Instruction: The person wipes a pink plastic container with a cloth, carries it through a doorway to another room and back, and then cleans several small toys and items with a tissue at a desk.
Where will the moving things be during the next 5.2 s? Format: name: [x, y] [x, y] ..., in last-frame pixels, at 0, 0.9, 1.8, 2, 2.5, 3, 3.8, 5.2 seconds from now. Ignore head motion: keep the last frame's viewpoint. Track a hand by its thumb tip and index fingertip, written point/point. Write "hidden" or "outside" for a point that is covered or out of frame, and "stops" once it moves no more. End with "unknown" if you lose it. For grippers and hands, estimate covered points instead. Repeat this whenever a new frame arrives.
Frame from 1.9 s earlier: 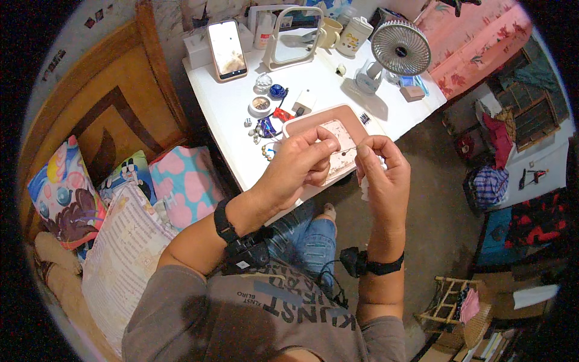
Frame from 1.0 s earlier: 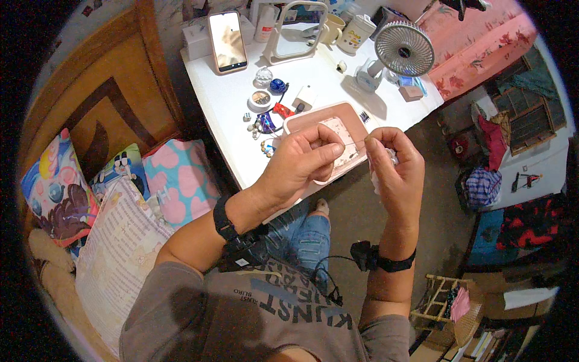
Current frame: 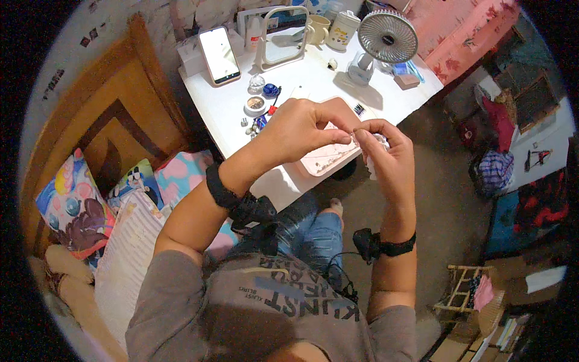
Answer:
crumpled white tissue: [378, 148] [392, 144] [411, 123] [410, 112] [401, 97] [377, 100] [349, 106] [426, 177]
thin chain necklace with pendant: [348, 145] [338, 129] [386, 129] [385, 132] [362, 135] [357, 139] [364, 78] hidden
left hand: [341, 139]/[339, 134] [389, 87]/[378, 92] [415, 100]/[410, 103] [412, 104]/[409, 104] [400, 92]/[397, 85] [403, 89]/[399, 90] [419, 21]/[419, 28] [431, 181]/[430, 173]
right hand: [360, 135]/[359, 134] [398, 136]/[393, 129] [433, 138]/[416, 118] [429, 131]/[414, 110] [411, 107]/[404, 81] [388, 101]/[371, 91] [354, 115]/[345, 116] [428, 186]/[425, 158]

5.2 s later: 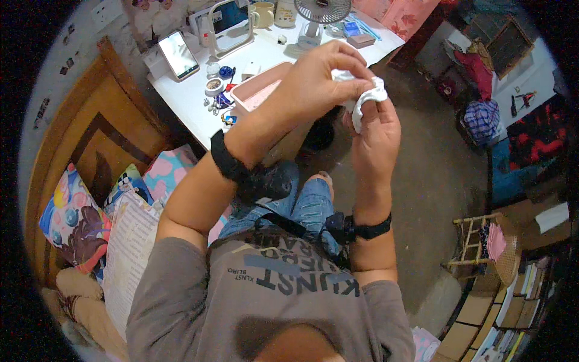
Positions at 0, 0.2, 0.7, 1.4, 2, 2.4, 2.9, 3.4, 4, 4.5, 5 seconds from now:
crumpled white tissue: [364, 94] [354, 127] [310, 161] [320, 188] [324, 192] [306, 199] [308, 175] [320, 173] [320, 164] [301, 169] [300, 176]
thin chain necklace with pendant: hidden [363, 109] [314, 116] [287, 150] hidden hidden hidden [282, 173] [293, 171] stops
left hand: [365, 92]/[363, 88] [357, 122]/[354, 120] [304, 71]/[312, 74] [250, 89]/[257, 93] [298, 162]/[311, 158] [300, 178]/[310, 177] [291, 183]/[292, 177] [290, 178]/[291, 175] [288, 168]/[289, 168] [285, 172]/[288, 167] [284, 173]/[288, 167]
right hand: [365, 99]/[359, 80] [356, 128]/[347, 115] [319, 158]/[313, 154] [327, 175]/[314, 175] [330, 178]/[316, 179] [310, 186]/[306, 194] [320, 168]/[305, 173] [337, 167]/[319, 166] [332, 165]/[324, 155] [296, 172]/[293, 158] [297, 175]/[290, 176]

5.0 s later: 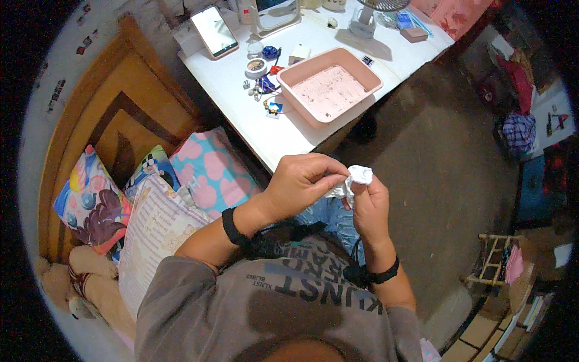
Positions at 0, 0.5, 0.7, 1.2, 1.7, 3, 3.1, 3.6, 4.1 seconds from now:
pink plastic container: [328, 86] [328, 86] [328, 86] [328, 86] [328, 86] [333, 92] [335, 94] [337, 109] [334, 104]
crumpled white tissue: [353, 180] [368, 174] [366, 171] [363, 165] [364, 162] [385, 143] [399, 123] [316, 84] [326, 71]
thin chain necklace with pendant: [349, 176] [304, 50] [305, 15] [304, 22] [309, 26] [302, 43] stops
left hand: [338, 177]/[342, 171] [294, 43]/[293, 43] [303, 5]/[299, 7] outside outside [297, 89]/[290, 86] [301, 92]/[292, 93] [312, 89]/[302, 94] [309, 90]/[297, 98]
right hand: [349, 179]/[341, 179] [380, 165]/[367, 166] [376, 162]/[364, 166] [370, 159]/[362, 159] [371, 157]/[363, 157] [386, 146]/[388, 139] [398, 126]/[400, 119] [322, 74]/[313, 70] [335, 69]/[325, 63]

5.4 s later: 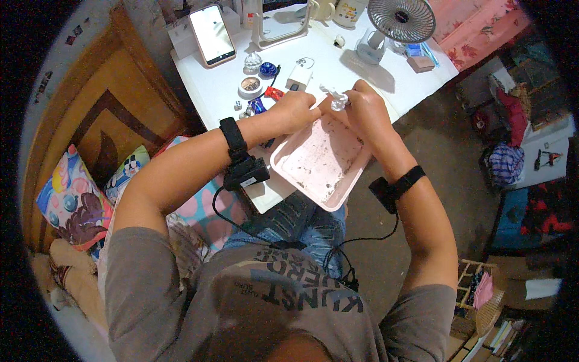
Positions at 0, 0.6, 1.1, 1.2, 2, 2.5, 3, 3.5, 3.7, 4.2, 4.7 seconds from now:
pink plastic container: [322, 156] [325, 148] [324, 154] [323, 155] [322, 159] [324, 164] [328, 150] [324, 152] [323, 154] [325, 160] [333, 164]
crumpled white tissue: [337, 99] [366, 117] [331, 95] [339, 101] [327, 103] [316, 106] [356, 82] [373, 99] [346, 100] [358, 118] [359, 130]
left hand: [326, 110]/[307, 114] [319, 113]/[308, 108] [320, 112]/[307, 114] [320, 112]/[306, 113] [313, 120]/[299, 123] [316, 120]/[301, 125] [311, 119]/[300, 120] [320, 99]/[316, 91] [326, 103]/[325, 97] [319, 112]/[312, 106] [310, 116]/[302, 112]
right hand: [346, 106]/[351, 105] [372, 123]/[374, 121] [333, 106]/[343, 100] [341, 113]/[352, 107] [341, 111]/[327, 95] [327, 107]/[320, 100] [356, 91]/[352, 77] [374, 104]/[366, 94] [350, 105]/[342, 94] [359, 123]/[365, 122] [363, 130]/[370, 137]

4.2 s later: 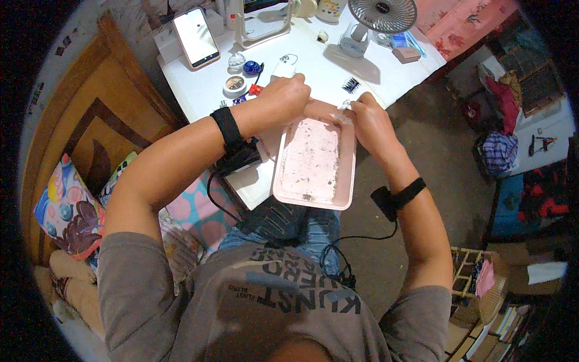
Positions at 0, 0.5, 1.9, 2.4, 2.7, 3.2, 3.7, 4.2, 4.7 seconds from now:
pink plastic container: [314, 154] [322, 158] [314, 130] [319, 129] [317, 109] [316, 108] [316, 108] [318, 111] [347, 144]
crumpled white tissue: [345, 110] [346, 122] [362, 125] [333, 88] [325, 93] [341, 126] [338, 137] [323, 155] [395, 173]
beaded cord bracelet with blue photo charm: [253, 150] [253, 150] [253, 150] [253, 150] [253, 150] [258, 157] [248, 123] stops
left hand: [305, 106]/[298, 101] [297, 111]/[288, 107] [287, 88]/[278, 90] [295, 90]/[281, 97] [287, 79]/[277, 91] [259, 162]/[264, 153] [258, 124]/[255, 109] [279, 121]/[274, 124] [306, 152]/[305, 153]
right hand: [346, 115]/[351, 114] [349, 122]/[358, 129] [365, 125]/[371, 124] [333, 95]/[336, 88] [327, 95]/[332, 84] [348, 128]/[350, 120] [345, 140]/[346, 132] [333, 160]/[332, 147] [403, 170]/[403, 158]

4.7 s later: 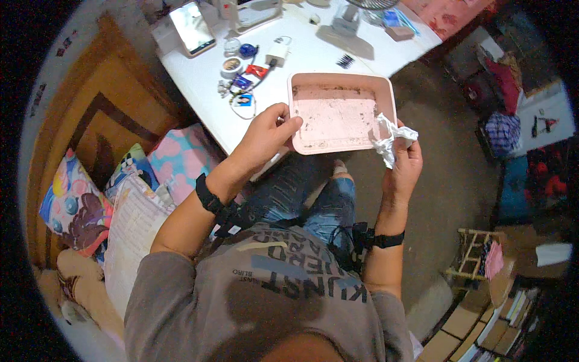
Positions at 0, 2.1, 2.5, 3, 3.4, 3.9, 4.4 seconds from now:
pink plastic container: [342, 113] [386, 181] [372, 177] [366, 184] [361, 175] [360, 175] [359, 180]
crumpled white tissue: [393, 139] [428, 210] [418, 204] [411, 207] [405, 207] [405, 207] [383, 192]
left hand: [301, 120]/[300, 123] [347, 158]/[352, 140] [340, 158]/[349, 157] [335, 168]/[341, 165] [332, 166]/[331, 150] [334, 175]/[327, 148] [333, 177]/[326, 148]
right hand: [400, 135]/[399, 124] [426, 208]/[425, 198] [411, 204]/[410, 193] [408, 205]/[407, 194] [403, 206]/[406, 201] [406, 210]/[409, 202] [390, 205]/[391, 192]

